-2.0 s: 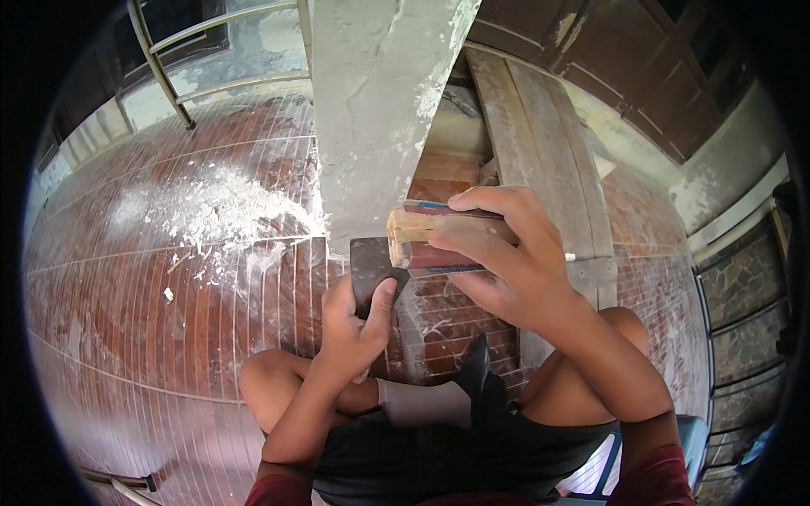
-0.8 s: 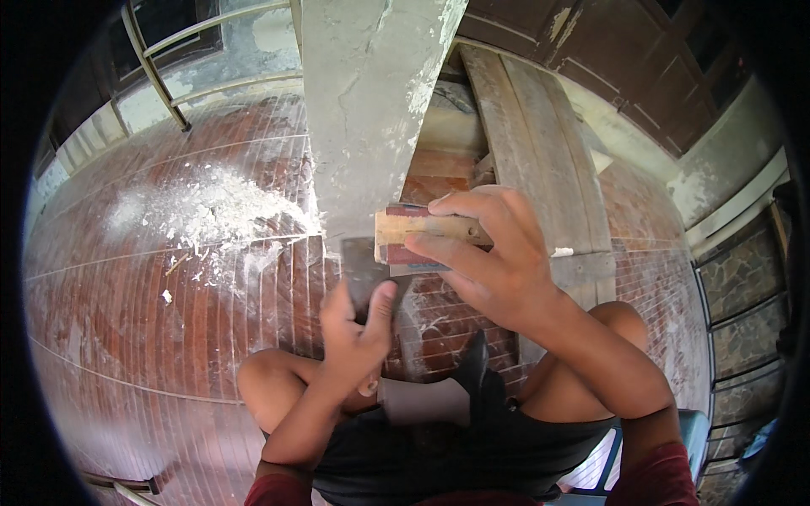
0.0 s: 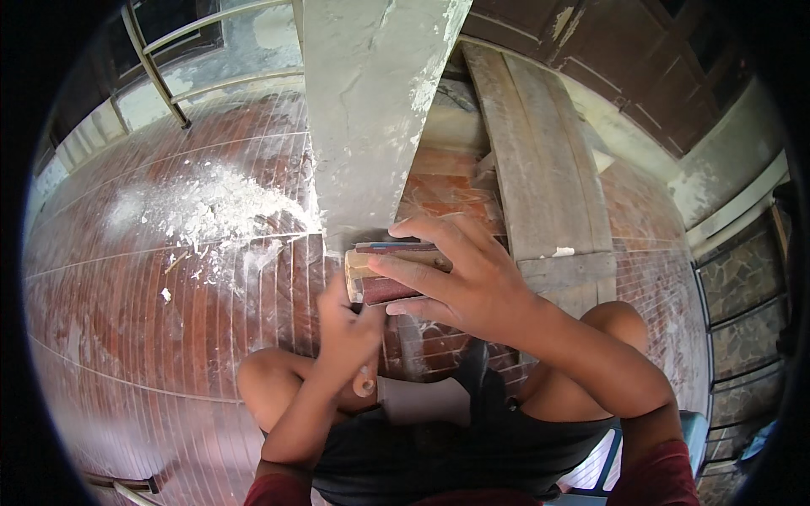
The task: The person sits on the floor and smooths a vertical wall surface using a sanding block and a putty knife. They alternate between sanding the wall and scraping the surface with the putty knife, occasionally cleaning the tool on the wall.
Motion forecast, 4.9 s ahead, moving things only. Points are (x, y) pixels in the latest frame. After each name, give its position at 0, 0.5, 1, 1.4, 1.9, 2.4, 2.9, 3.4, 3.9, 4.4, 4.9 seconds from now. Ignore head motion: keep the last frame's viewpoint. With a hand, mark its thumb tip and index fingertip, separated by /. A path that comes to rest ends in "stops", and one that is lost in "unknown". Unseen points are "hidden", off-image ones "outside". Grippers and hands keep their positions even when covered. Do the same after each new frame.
wooden sanding block with red sandpaper: (399, 272) (404, 251) (412, 243) (419, 235) (416, 249) (462, 206) (437, 241) (437, 243) (445, 245) (438, 247) (436, 244)
putty knife with orange handle: (367, 314) (388, 316) (378, 312) (379, 309) (377, 314) (427, 329) (406, 308) (395, 310) (382, 308) (421, 325) (408, 319)
left hand: (383, 286)/(378, 266) (413, 294)/(410, 290) (393, 284)/(394, 282) (390, 281)/(391, 274) (397, 283)/(396, 280) (442, 330)/(446, 311) (425, 300)/(422, 293) (409, 292)/(410, 287) (392, 285)/(398, 277) (434, 304)/(435, 297) (423, 296)/(425, 293)
right hand: (401, 310)/(375, 262) (404, 287)/(388, 253) (409, 271)/(400, 238) (412, 254)/(400, 212) (412, 274)/(397, 242) (467, 194)/(457, 169) (435, 234)/(419, 214) (436, 231)/(416, 215) (440, 227)/(418, 214) (426, 232)/(412, 221) (425, 230)/(409, 221)

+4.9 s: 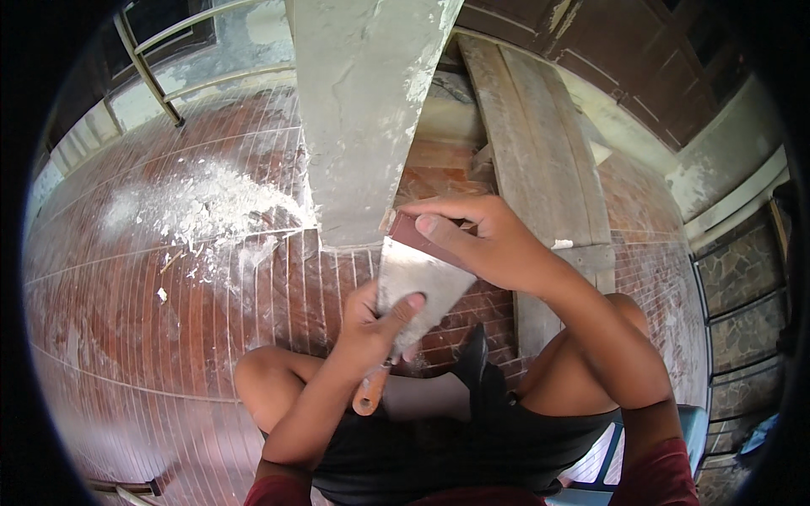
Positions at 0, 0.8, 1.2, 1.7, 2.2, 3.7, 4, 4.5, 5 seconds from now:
wooden sanding block with red sandpaper: (433, 239) (440, 237) (449, 239) (461, 239) (461, 240) (448, 250) (440, 256) (462, 215) (467, 219)
putty knife with orange handle: (405, 316) (398, 312) (390, 310) (376, 307) (380, 308) (427, 328) (438, 336) (413, 321) (376, 328)
left hand: (420, 292)/(423, 289) (411, 285)/(414, 283) (401, 280)/(407, 277) (393, 277)/(397, 274) (391, 272)/(395, 269) (446, 304)/(443, 296) (457, 319)/(458, 318) (433, 297)/(433, 294) (419, 325)/(405, 309)
right hand: (422, 225)/(405, 215) (423, 225)/(410, 213) (431, 226)/(416, 214) (445, 215)/(429, 211) (448, 222)/(434, 215) (432, 230)/(420, 225) (422, 227)/(410, 226) (471, 164)/(439, 177) (481, 162)/(434, 180)

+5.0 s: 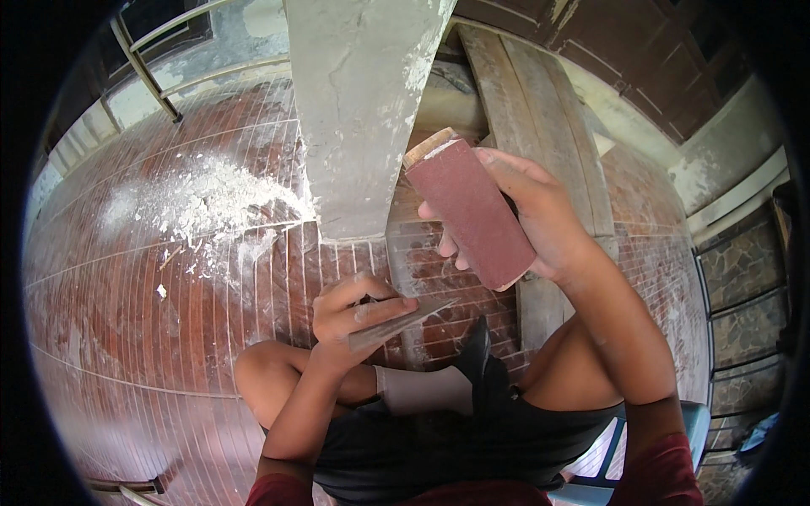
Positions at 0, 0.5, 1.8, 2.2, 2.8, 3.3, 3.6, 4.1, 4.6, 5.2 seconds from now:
wooden sanding block with red sandpaper: (470, 210) (465, 208) (395, 78) (382, 114) (369, 154) (328, 42) (315, 121) (334, 172) (382, 198) (352, 270)
putty knife with orange handle: (376, 323) (360, 293) (371, 292) (371, 297) (366, 301) (370, 291) (357, 294) (357, 302) (386, 302) (386, 302)
left hand: (420, 319)/(405, 303) (391, 286)/(382, 257) (363, 268)/(368, 269) (361, 276)/(361, 270) (346, 274)/(346, 272) (351, 271)/(341, 261) (345, 277)/(336, 268) (339, 280)/(330, 277) (336, 269)/(318, 257) (340, 274)/(327, 251)
right hand: (484, 151)/(435, 169) (473, 150)/(434, 171) (380, 93)/(373, 52) (361, 111)/(351, 84) (361, 160)/(349, 149) (308, 50)/(302, 20) (312, 121)/(290, 108) (312, 166)/(319, 166) (366, 162)/(356, 188) (321, 249)/(308, 257)

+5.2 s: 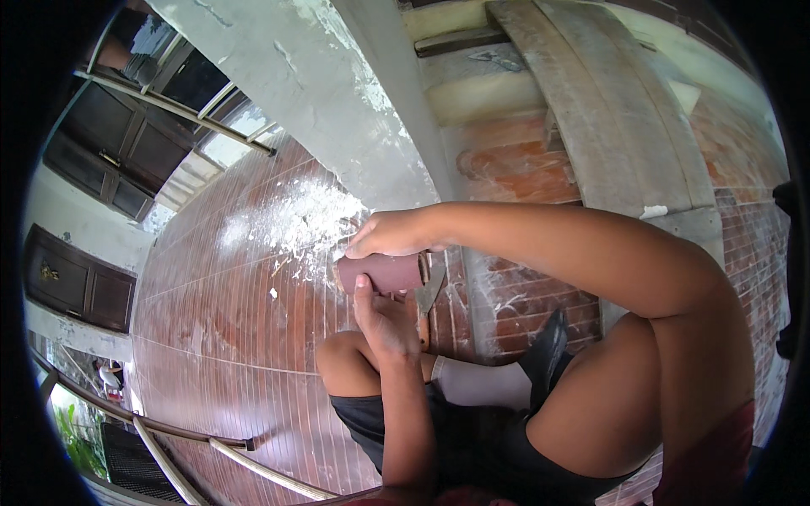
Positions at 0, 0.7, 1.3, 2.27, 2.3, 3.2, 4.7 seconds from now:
wooden sanding block with red sandpaper: (381, 272) (380, 284) (375, 274) (440, 297) (442, 296) (356, 293) (384, 211)
left hand: (355, 277)/(363, 257) (358, 292)/(361, 276) (355, 289)/(361, 274) (409, 296)/(422, 291) (411, 297)/(424, 292) (315, 324)/(318, 276) (373, 197)/(377, 203)
right hand: (347, 258)/(352, 263) (346, 278)/(362, 294) (344, 274)/(345, 276) (436, 308)/(416, 297) (438, 308)/(416, 296) (340, 270)/(345, 299) (667, 343)/(669, 336)

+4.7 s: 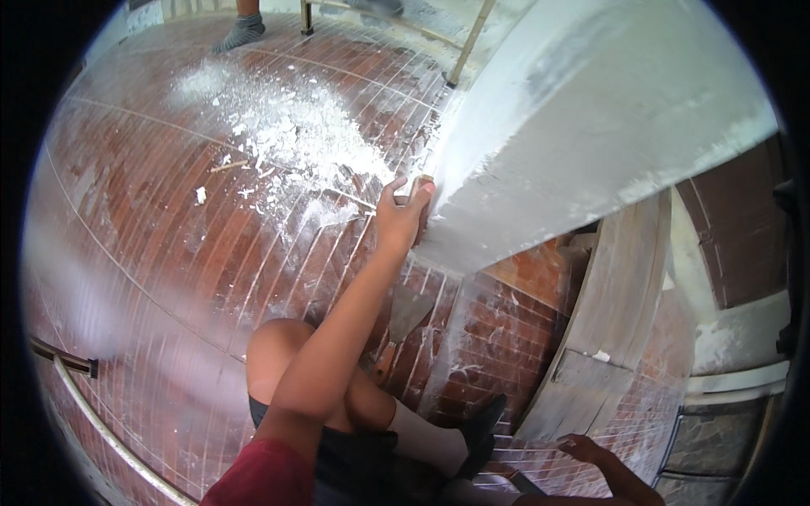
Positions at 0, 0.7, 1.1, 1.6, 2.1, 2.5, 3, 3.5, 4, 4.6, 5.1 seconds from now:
wooden sanding block with red sandpaper: (420, 207) (431, 202) (434, 203) (425, 210) (423, 213) (439, 199) (421, 213) (424, 209) (427, 208) (420, 216) (426, 209)
left hand: (426, 186)/(415, 191) (435, 197)/(431, 184) (433, 195)/(427, 184) (430, 199)/(426, 191) (426, 203)/(422, 197) (433, 199)/(428, 187) (425, 204)/(420, 198) (428, 198)/(424, 190) (431, 196)/(428, 188) (425, 203)/(419, 198) (430, 200)/(424, 193)
right hand: (558, 449)/(558, 444) (559, 429)/(555, 426) (555, 433)/(550, 429) (556, 429)/(550, 426) (555, 431)/(549, 427) (554, 431)/(548, 428) (554, 436)/(548, 434) (558, 438)/(552, 433) (570, 440)/(565, 435) stops

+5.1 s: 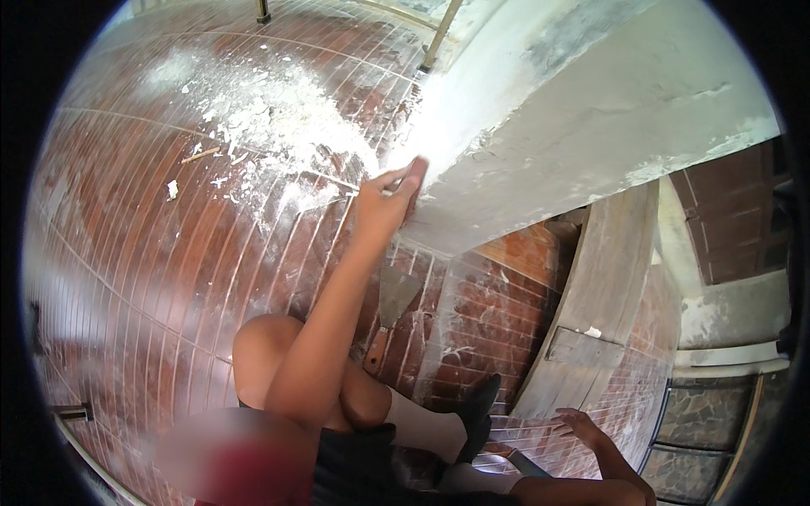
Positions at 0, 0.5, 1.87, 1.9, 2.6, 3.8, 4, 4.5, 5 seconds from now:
wooden sanding block with red sandpaper: (411, 188) (422, 182) (363, 153) (364, 154) (345, 154) (347, 158) (347, 157) (346, 158) (336, 156)
putty knife with orange handle: (391, 309) (391, 309) (391, 309) (391, 309) (442, 319) (469, 297) (545, 226) (412, 319) (488, 279)
left hand: (415, 179)/(409, 171) (420, 175)/(419, 161) (349, 133)/(360, 136) (349, 133)/(361, 135) (328, 140)/(339, 140) (334, 139)/(343, 142) (333, 141)/(343, 141) (333, 140)/(342, 141) (318, 138)/(328, 139)
right hand: (562, 417)/(556, 413) (563, 415)/(557, 411) (374, 332)/(396, 350) (374, 329)/(395, 346) (429, 342)/(432, 340) (466, 308)/(442, 315) (533, 250)/(500, 255) (415, 331)/(401, 342) (498, 287)/(501, 287)

